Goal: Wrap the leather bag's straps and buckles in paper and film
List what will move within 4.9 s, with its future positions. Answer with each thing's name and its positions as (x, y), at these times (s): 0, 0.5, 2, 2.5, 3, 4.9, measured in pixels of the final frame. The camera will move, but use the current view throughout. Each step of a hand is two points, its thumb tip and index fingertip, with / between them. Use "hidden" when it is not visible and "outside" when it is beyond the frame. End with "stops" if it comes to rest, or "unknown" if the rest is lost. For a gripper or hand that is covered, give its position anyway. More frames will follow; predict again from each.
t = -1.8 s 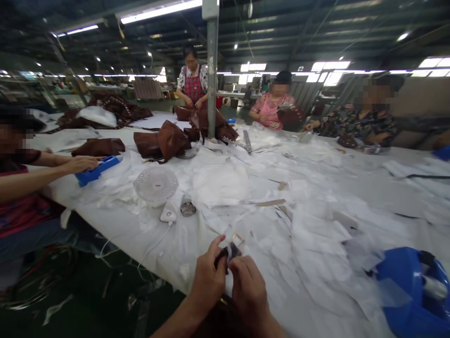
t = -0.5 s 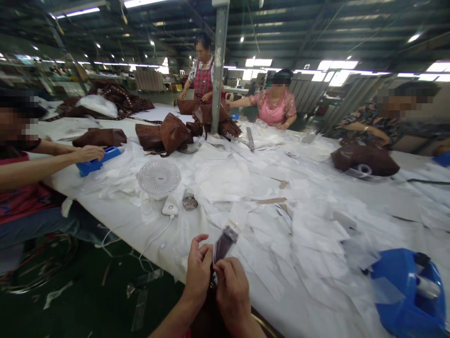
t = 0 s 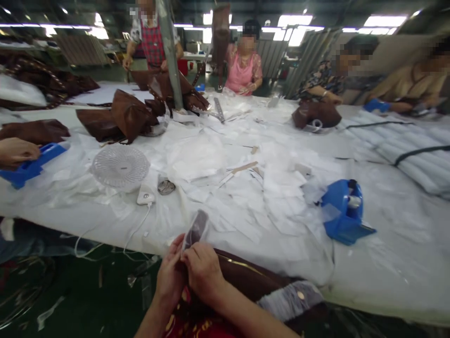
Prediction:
brown leather bag with gold zipper: (253, 286) (254, 288) hidden (247, 318) (264, 332) (219, 281)
long translucent film sleeve: (290, 299) (290, 299) (290, 299) (278, 317) outside (190, 290)
short translucent film sleeve: (195, 232) (187, 235) (218, 242) stops
right hand: (186, 258)/(184, 266) (193, 284)/(189, 279) (329, 277)/(314, 261) (283, 324)/(272, 289) (300, 320)/(288, 300) unknown

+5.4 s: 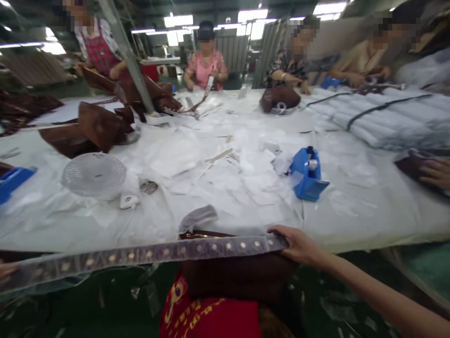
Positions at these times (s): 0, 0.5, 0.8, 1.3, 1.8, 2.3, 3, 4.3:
brown leather bag with gold zipper: (236, 272) (239, 265) (208, 257) (215, 242) (245, 289) (286, 329) (210, 249) (221, 255)
long translucent film sleeve: (148, 254) (207, 229) (178, 212) (237, 200) (240, 196) (353, 112) (245, 216) (218, 209)
right hand: (281, 246)/(268, 235) (239, 200)/(233, 165) (188, 164)/(178, 155) (231, 161)/(218, 162) (235, 137)/(230, 138) unknown

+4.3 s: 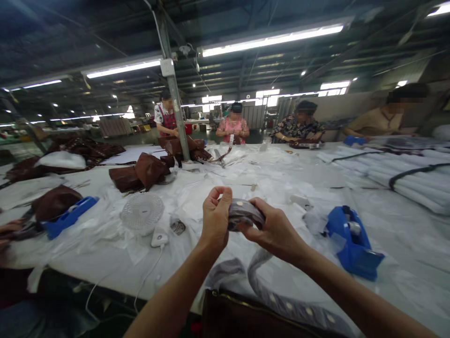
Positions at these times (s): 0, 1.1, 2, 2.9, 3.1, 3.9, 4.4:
brown leather bag with gold zipper: (264, 321) outside outside outside outside outside outside
long translucent film sleeve: (257, 268) (324, 296) (286, 258) (278, 277) (277, 272) (267, 286) (275, 315)
short translucent film sleeve: (224, 273) (224, 273) (224, 273) hidden hidden (233, 263) (246, 308)
left hand: (237, 190)/(233, 197) (310, 224)/(293, 222) (289, 259)/(275, 235) (298, 269)/(283, 257) (294, 258)/(276, 246) (239, 253)/(243, 256) (266, 309)/(262, 314)
right hand: (243, 223)/(244, 215) (284, 246)/(289, 237) (278, 281)/(287, 258) (273, 279)/(277, 275) (271, 274)/(271, 267) (275, 298)/(276, 291) (273, 322)/(276, 313)

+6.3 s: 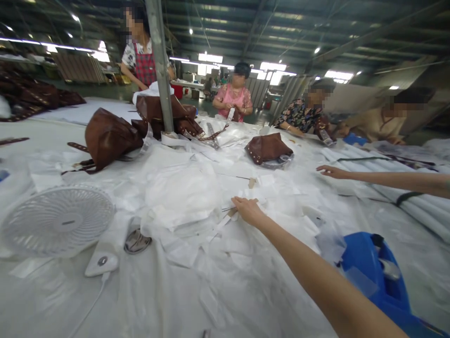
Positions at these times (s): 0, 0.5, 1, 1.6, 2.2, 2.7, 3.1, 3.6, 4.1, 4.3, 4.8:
narrow paper strip: (233, 208) (233, 210) (246, 212) outside outside outside outside outside outside outside outside
right hand: (242, 206)/(234, 204) (238, 212)/(239, 213) (251, 213)/(254, 216) outside outside outside unknown

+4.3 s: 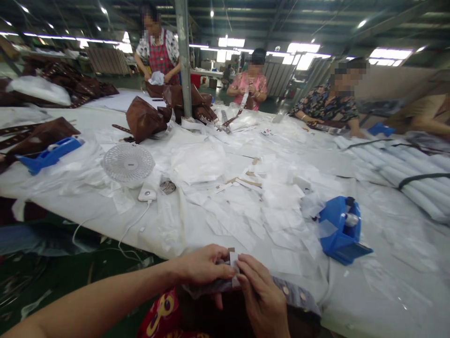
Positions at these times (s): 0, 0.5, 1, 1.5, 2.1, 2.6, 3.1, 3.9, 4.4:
brown leather bag with gold zipper: (236, 315) (234, 318) (238, 322) (237, 322) (239, 316) (269, 307) (272, 303) (248, 315) (245, 312)
long translucent film sleeve: (294, 294) (292, 292) (295, 295) (295, 295) (296, 289) (287, 288) (288, 285) (291, 278) (286, 276)
short translucent film sleeve: (210, 286) (213, 280) (216, 282) (214, 287) (216, 279) (240, 273) (240, 269) (249, 262) (245, 263)
narrow paper strip: (234, 266) (233, 272) (233, 276) (230, 275) (233, 260) (235, 273) (235, 269) (242, 266) (240, 265)
piece of clear tape: hidden hidden hidden hidden hidden (371, 250) (366, 251) (246, 273) (241, 267)
left hand: (239, 273)/(236, 273) (231, 260)/(226, 269) (236, 254)/(229, 267) (226, 277)/(229, 272) (232, 266)/(230, 260) (239, 261)/(233, 270) (241, 257)/(235, 266) (243, 263)/(240, 265) (240, 269)/(242, 268)
right hand: (239, 274)/(236, 260) (229, 281)/(229, 262) (224, 284)/(228, 266) (233, 271)/(233, 254) (243, 266)/(231, 265) (376, 243)/(368, 247) (372, 239)/(367, 248) (252, 269)/(247, 281) (244, 262)/(243, 281)

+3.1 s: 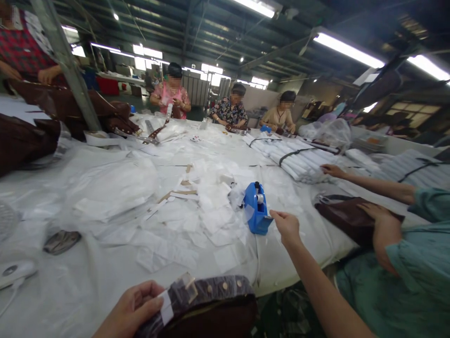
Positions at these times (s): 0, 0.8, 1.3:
brown leather bag with gold zipper: (207, 319) outside outside
short translucent film sleeve: (172, 302) (179, 288) (177, 291)
narrow paper strip: (166, 307) (172, 299) (172, 298)
piece of clear tape: (269, 217) (174, 307) (172, 300)
left hand: (170, 289)/(168, 301) (174, 293)/(174, 295) (171, 304)/(175, 299)
right hand: (269, 207)/(269, 215) (178, 299)/(179, 314) (173, 292)/(178, 314)

